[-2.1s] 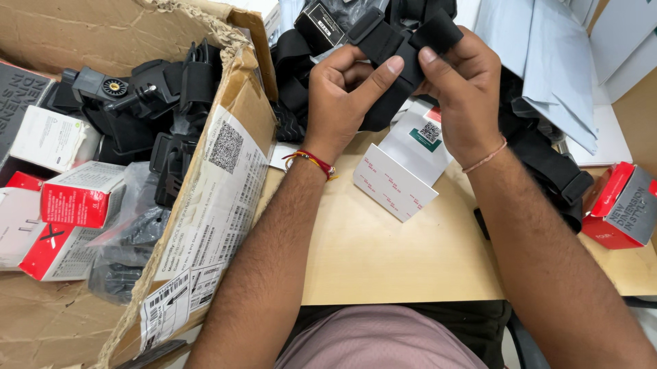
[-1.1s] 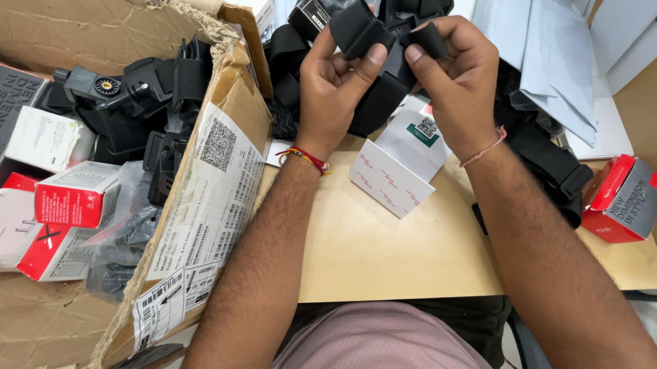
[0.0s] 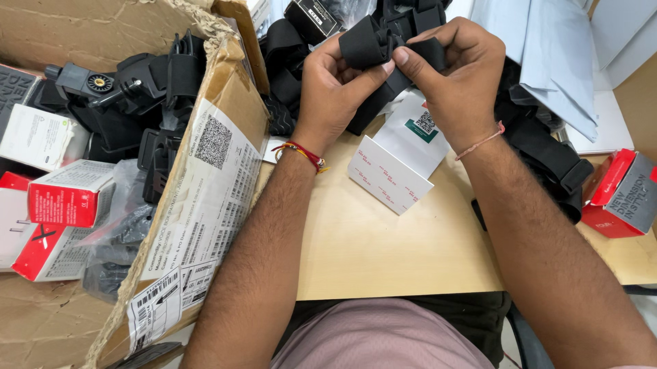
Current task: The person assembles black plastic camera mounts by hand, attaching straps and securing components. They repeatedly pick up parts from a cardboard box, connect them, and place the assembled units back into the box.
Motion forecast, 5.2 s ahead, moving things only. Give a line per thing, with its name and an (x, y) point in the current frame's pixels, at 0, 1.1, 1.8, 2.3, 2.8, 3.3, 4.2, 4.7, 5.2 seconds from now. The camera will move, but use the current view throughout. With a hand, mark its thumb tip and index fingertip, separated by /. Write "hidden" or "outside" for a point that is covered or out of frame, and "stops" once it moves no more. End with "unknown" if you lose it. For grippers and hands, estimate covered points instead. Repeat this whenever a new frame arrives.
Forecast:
black strap camera mount: (384, 53) (375, 53) (377, 48) (386, 42) (389, 43) (403, 49) (392, 53) (378, 38) (388, 36)
left hand: (388, 68)/(382, 46) (383, 64)/(375, 50) (382, 62)/(376, 37) (391, 66)/(371, 34) (392, 67)/(374, 58) (373, 64)/(366, 20) (401, 64)/(381, 45) (392, 56)/(379, 34) (393, 62)/(386, 47)
right hand: (402, 52)/(421, 57) (397, 61)/(410, 57) (395, 65)/(414, 31) (401, 59)/(405, 44) (406, 54)/(419, 40) (405, 61)/(432, 20) (394, 66)/(401, 60) (413, 37)/(409, 30) (416, 46)/(411, 50)

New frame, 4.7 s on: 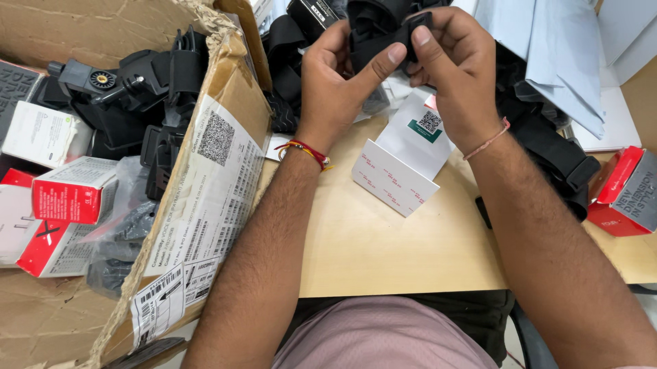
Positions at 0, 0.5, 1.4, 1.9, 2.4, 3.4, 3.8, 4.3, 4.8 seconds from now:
black strap camera mount: (382, 35) (391, 33) (404, 45) (379, 39) (383, 51) (376, 45) (381, 40) (389, 35) (385, 41)
left hand: (395, 53)/(383, 31) (397, 59)/(389, 44) (397, 68)/(380, 49) (380, 58)/(364, 38) (382, 58)/(371, 40) (360, 46)/(369, 31) (352, 40)/(368, 20) (375, 52)/(375, 20) (387, 61)/(374, 19)
right hand: (416, 33)/(413, 26) (419, 42)/(415, 46) (439, 21)/(431, 40) (386, 69)/(423, 26) (398, 69)/(414, 21) (385, 65)/(413, 23) (390, 64)/outside (388, 66)/(408, 32) (386, 68)/(403, 35)

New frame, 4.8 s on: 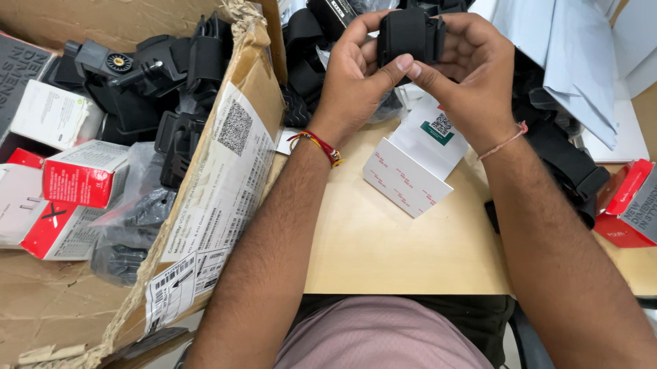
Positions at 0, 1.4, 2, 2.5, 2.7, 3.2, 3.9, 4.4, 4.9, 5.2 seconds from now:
black strap camera mount: (410, 38) hidden (126, 130) stops
black strap camera mount: hidden (409, 10) (409, 10) (409, 10) (409, 10) (409, 10) (426, 38) (417, 38) (434, 49) (421, 41)
left hand: (410, 58)/(399, 15) (393, 51)/(397, 48) (392, 57)/(395, 53) (386, 47)/(386, 46) (366, 36)/(366, 37) (374, 47)/(373, 42) (383, 58)/(381, 52) (404, 87)/(397, 50) (412, 90)/(393, 42) (408, 70)/(384, 19)
right hand: (408, 66)/(428, 33) (88, 107)/(70, 104) (106, 83)/(90, 90) (407, 32)/(391, 30) (418, 58)/(413, 36) (409, 76)/(427, 3) (441, 62)/(476, 10) (434, 60)/(455, 30) (495, 19)/(467, 41) (468, 24)/(480, 15)

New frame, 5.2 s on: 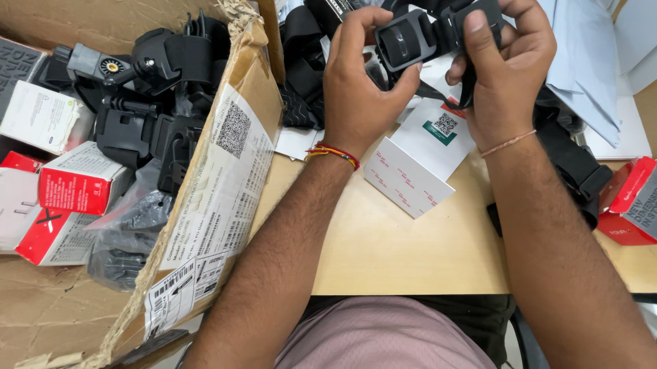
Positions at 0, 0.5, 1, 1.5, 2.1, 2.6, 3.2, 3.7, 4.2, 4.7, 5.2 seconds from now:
black strap camera mount: (431, 39) (424, 46) (413, 50) (399, 59) (399, 63) (401, 61) (412, 63) (437, 68) (437, 66) (423, 61) (420, 58)
left hand: (411, 67)/(387, 15) (398, 74)/(394, 17) (407, 68)/(403, 16) (413, 61)/(392, 12) (384, 47)/(372, 20) (381, 48)/(371, 9) (401, 49)/(405, 27) (422, 66)/(427, 43) (422, 63)/(425, 44) (411, 48)/(410, 40) (384, 34)/(397, 29)
right hand: (473, 19)/(485, 9) (438, 47)/(453, 37) (428, 55)/(432, 46) (410, 62)/(403, 45) (414, 61)/(403, 50) (423, 52)/(421, 38) (426, 49)/(431, 46) (437, 41)/(460, 1) (443, 38)/(469, 2) (432, 52)/(439, 44) (436, 62)/(426, 48)

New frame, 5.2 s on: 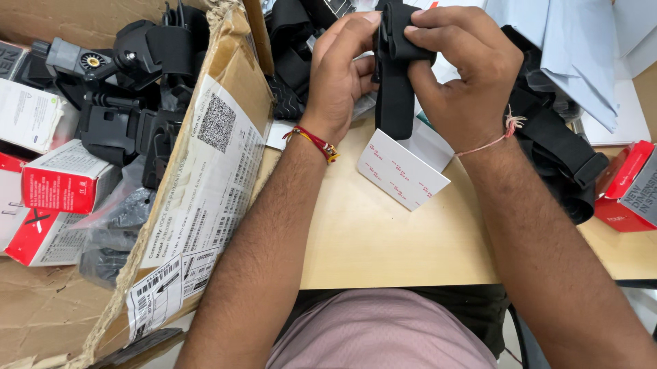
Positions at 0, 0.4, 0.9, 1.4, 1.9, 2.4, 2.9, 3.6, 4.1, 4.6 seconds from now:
black strap camera mount: (398, 46) (385, 40) (381, 32) (386, 37) (403, 39) (410, 40) (409, 42) (409, 49) (397, 34) (395, 31)
left hand: (373, 25)/(386, 19) (368, 24)/(371, 9) (360, 14)/(367, 1) (368, 18)/(372, 6) (385, 28)/(386, 6) (388, 46)/(400, 16) (391, 47)/(409, 8) (417, 71)/(413, 13) (387, 31)/outside (373, 20)/(372, 3)
right hand: (426, 53)/(415, 39) (419, 65)/(388, 28) (422, 63)/(402, 28) (415, 57)/(403, 64) (425, 59)/(412, 53) (425, 34)/(432, 47) (429, 29)/(442, 29) (439, 17)/(453, 18) (460, 8)/(432, 4) (454, 19)/(414, 25)

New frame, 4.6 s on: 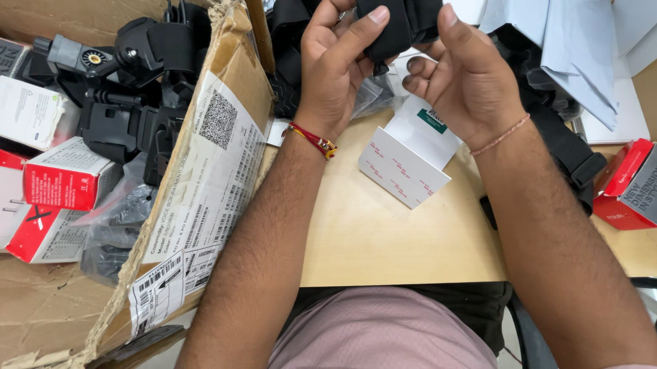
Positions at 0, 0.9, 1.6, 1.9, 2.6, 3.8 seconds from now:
black strap camera mount: (396, 27) (423, 39) (407, 24) (404, 28) (405, 19) (405, 20)
left hand: (374, 16)/outside (410, 46)/(382, 44) (390, 24)/(373, 30) (382, 15)/(369, 27) (402, 23)/(374, 12) (371, 13)/(368, 15)
right hand: (456, 14)/(415, 21) (419, 35)/(434, 24) (424, 37)/(418, 26) (389, 67)/(410, 35) (386, 67)/outside (396, 57)/outside

